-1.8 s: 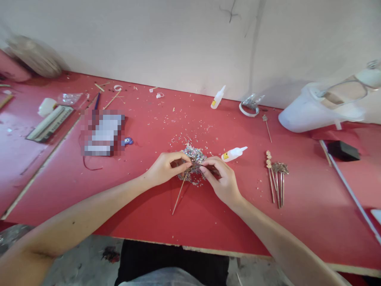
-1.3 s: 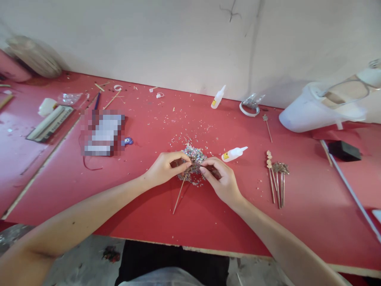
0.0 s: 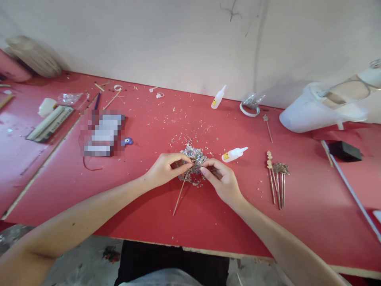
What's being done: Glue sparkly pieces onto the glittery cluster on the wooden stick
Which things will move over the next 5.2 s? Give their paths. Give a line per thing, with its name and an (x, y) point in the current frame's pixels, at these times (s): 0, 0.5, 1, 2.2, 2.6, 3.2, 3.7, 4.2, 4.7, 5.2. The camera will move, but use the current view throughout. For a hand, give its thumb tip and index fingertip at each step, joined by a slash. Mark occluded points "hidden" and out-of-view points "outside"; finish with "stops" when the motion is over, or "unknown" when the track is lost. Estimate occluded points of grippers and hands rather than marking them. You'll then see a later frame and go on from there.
thin stick with glittery ornament head: (183, 185) (188, 184) (191, 187) (176, 184) (175, 184) (173, 187) (176, 186) (174, 189) (167, 194) (155, 201)
left hand: (192, 166)/(191, 167) (191, 166)/(192, 156) (194, 168)/(195, 159) (192, 169)/(196, 163) stops

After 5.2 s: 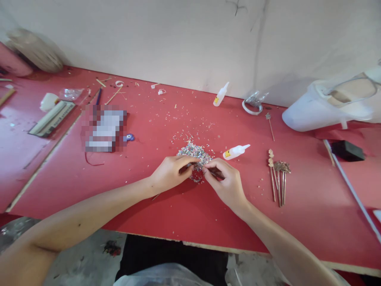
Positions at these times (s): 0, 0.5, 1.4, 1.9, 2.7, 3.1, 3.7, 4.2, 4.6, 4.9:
thin stick with glittery ornament head: (156, 196) hidden hidden (160, 193) (158, 195) (168, 190) (168, 189) (161, 193) (161, 193) (172, 188)

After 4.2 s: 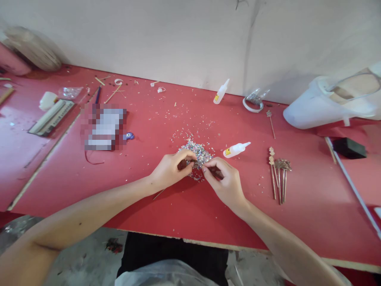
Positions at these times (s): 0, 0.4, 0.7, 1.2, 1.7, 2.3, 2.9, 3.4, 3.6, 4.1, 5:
thin stick with glittery ornament head: (161, 191) (161, 191) (172, 186) (170, 185) (174, 183) (178, 181) stops

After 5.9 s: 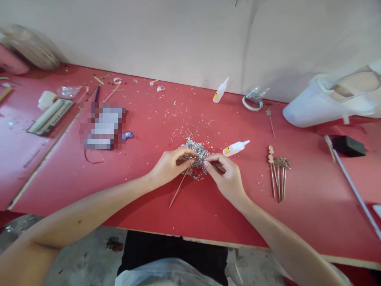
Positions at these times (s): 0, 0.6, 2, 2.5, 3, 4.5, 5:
thin stick with glittery ornament head: (182, 182) (184, 182) (179, 178) (179, 178) (178, 178) (176, 179) (174, 181)
left hand: (194, 162)/(196, 156) (195, 163)/(196, 157) (191, 159)/(191, 155) (190, 158)/(192, 157) (190, 158)/(191, 158) (196, 162)/(195, 166) (197, 170)/(195, 173)
right hand: (206, 163)/(206, 164) (205, 163)/(206, 166) (210, 171)/(208, 172) (210, 173)/(208, 174) (211, 174)/(209, 174) (210, 167)/(207, 165) (210, 169)/(205, 167)

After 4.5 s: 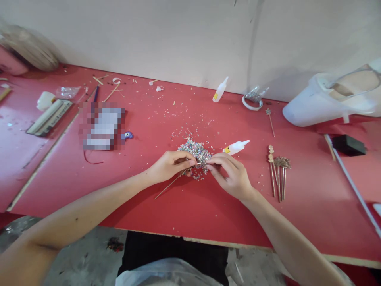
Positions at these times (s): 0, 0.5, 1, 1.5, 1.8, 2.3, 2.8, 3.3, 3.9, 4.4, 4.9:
left hand: (196, 162)/(195, 166) (196, 170)/(195, 173) (194, 173)/(195, 177) (194, 174)/(194, 178) (193, 175)/(195, 179) (192, 176)/(194, 179) (194, 176)/(195, 178) (195, 169)/(194, 172) (194, 162)/(195, 159) (196, 164)/(196, 162) (195, 163)/(196, 162)
right hand: (210, 167)/(207, 165) (210, 169)/(204, 167) (212, 174)/(203, 176) (212, 176)/(201, 178) (213, 176)/(202, 178) (212, 177)/(203, 179) (210, 174)/(203, 174) (209, 170)/(204, 170) (207, 165)/(207, 165) stops

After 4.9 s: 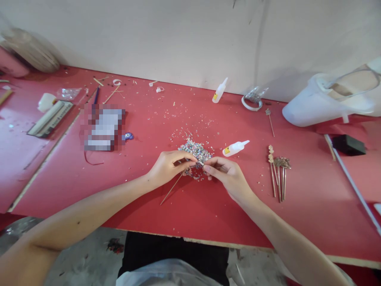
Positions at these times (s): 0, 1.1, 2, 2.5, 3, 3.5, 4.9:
thin stick with glittery ornament head: (179, 180) (180, 178) (187, 184) (186, 185) (186, 185) (185, 184) (181, 182)
left hand: (195, 164)/(196, 162) (194, 163)/(197, 150) (194, 165)/(196, 156) (194, 165)/(197, 157) stops

